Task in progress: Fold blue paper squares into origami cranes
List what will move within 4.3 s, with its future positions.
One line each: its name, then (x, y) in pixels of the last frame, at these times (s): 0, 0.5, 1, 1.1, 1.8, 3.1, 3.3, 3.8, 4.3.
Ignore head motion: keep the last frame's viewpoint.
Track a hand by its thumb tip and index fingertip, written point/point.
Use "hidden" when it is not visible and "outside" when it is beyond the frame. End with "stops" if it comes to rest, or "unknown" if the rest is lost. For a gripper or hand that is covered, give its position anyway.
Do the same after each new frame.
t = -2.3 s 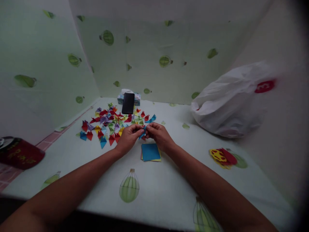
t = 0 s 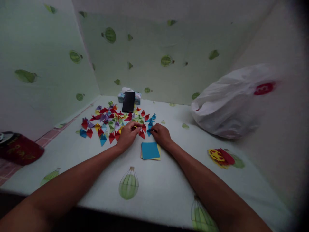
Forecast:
left hand: (140, 128)/(142, 127) (147, 134)/(147, 132) (152, 153)/(152, 143) (151, 153)/(151, 143) (147, 156)/(151, 144) (148, 161)/(150, 151) (146, 159)/(148, 153) (148, 155)/(149, 155) (147, 152)/(149, 155)
right hand: (152, 131)/(150, 132) (158, 126)/(155, 122) (156, 137)/(154, 137) (156, 143)/(154, 140) (154, 160)/(151, 144) (156, 165)/(152, 151) (157, 164)/(153, 153) (155, 162)/(152, 153) (156, 154)/(154, 153)

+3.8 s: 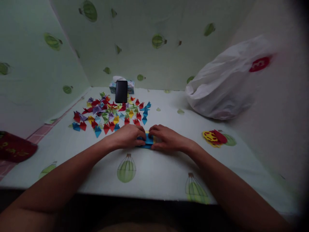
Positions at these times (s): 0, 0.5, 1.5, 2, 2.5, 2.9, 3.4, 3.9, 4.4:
blue paper square: (148, 139) (148, 138) (149, 122) (151, 122) (148, 121) (149, 122) stops
left hand: (144, 142)/(145, 143) (143, 140)/(145, 142) (148, 125)/(149, 125) (149, 125)/(148, 128) (146, 121)/(142, 124) (146, 122)/(140, 125) (146, 123)/(139, 126) (147, 122)/(139, 126) (147, 122)/(145, 120)
right hand: (151, 148)/(148, 140) (151, 140)/(150, 139) (154, 126)/(152, 124) (156, 124)/(157, 127) (152, 127)/(156, 129) (154, 125)/(159, 130) (156, 124)/(161, 131) stops

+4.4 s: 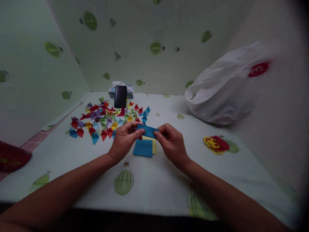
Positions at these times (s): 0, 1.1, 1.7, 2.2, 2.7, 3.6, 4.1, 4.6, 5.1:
left hand: (146, 130)/(143, 127) (144, 129)/(143, 125) (143, 128)/(140, 132) (142, 128)/(139, 130) (146, 131)/(143, 131) (147, 134)/(145, 139) (149, 135)/(146, 137) (151, 140)/(144, 142) (146, 130)/(141, 136)
right hand: (155, 132)/(160, 138) (155, 132)/(159, 138) (155, 132)/(158, 138) (153, 132)/(154, 131) (156, 131)/(156, 135) (149, 138)/(154, 144) (150, 136)/(157, 144) (149, 136)/(153, 141) (153, 130)/(156, 135)

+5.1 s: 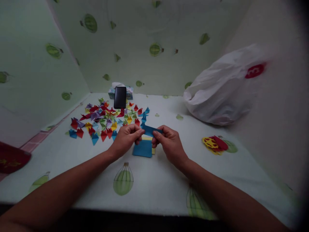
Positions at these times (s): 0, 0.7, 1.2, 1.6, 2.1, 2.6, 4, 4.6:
blue paper square: (150, 131) (147, 132) (146, 136) (146, 136) (146, 138) (147, 146) (144, 132) (147, 138)
left hand: (145, 130)/(140, 136) (146, 131)/(142, 135) (147, 132)/(141, 137) (146, 132)/(142, 137) (147, 134)/(143, 138) (150, 142)/(144, 144) (148, 132)/(141, 136) (151, 139)/(146, 139)
right hand: (152, 130)/(156, 135) (151, 131)/(157, 138) (151, 131)/(156, 140) (152, 129)/(155, 139) (151, 131)/(155, 139) (149, 137)/(150, 137) (152, 131)/(152, 135) (150, 135)/(153, 138)

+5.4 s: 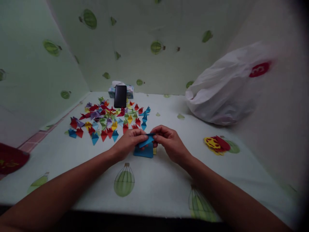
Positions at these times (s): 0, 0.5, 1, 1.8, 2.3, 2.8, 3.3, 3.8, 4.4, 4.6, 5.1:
left hand: (150, 136)/(146, 141) (150, 136)/(150, 139) (148, 135)/(147, 133) (148, 135)/(149, 134) (146, 134)/(148, 132) (148, 131)/(147, 130) (151, 133)/(146, 136) (149, 132)/(147, 136) (150, 135)/(147, 139) stops
right hand: (152, 137)/(152, 134) (156, 138)/(151, 140) (153, 136)/(154, 133) (153, 138)/(154, 135) (155, 138)/(152, 137) (157, 137)/(152, 139) (156, 140)/(150, 144) (153, 132)/(152, 135) (149, 138)/(154, 143) stops

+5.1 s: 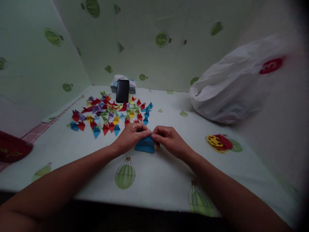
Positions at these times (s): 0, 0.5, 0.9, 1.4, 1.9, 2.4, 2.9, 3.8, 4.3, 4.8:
blue paper square: (149, 138) (149, 135) (149, 129) (152, 133) (150, 136) (152, 133) (152, 137) stops
left hand: (152, 132)/(149, 136) (151, 129)/(148, 134) (153, 129)/(150, 132) (154, 134)/(151, 132) (150, 130)/(148, 129) (150, 131)/(148, 126) (151, 133)/(148, 128) (151, 128)/(146, 125) stops
right hand: (150, 135)/(155, 140) (151, 134)/(157, 139) (155, 132)/(158, 142) (153, 131)/(156, 132) (156, 134)/(154, 132) (156, 133)/(155, 130) (155, 134)/(154, 131) (156, 135)/(154, 132) (158, 134)/(157, 134) (159, 125)/(157, 132)

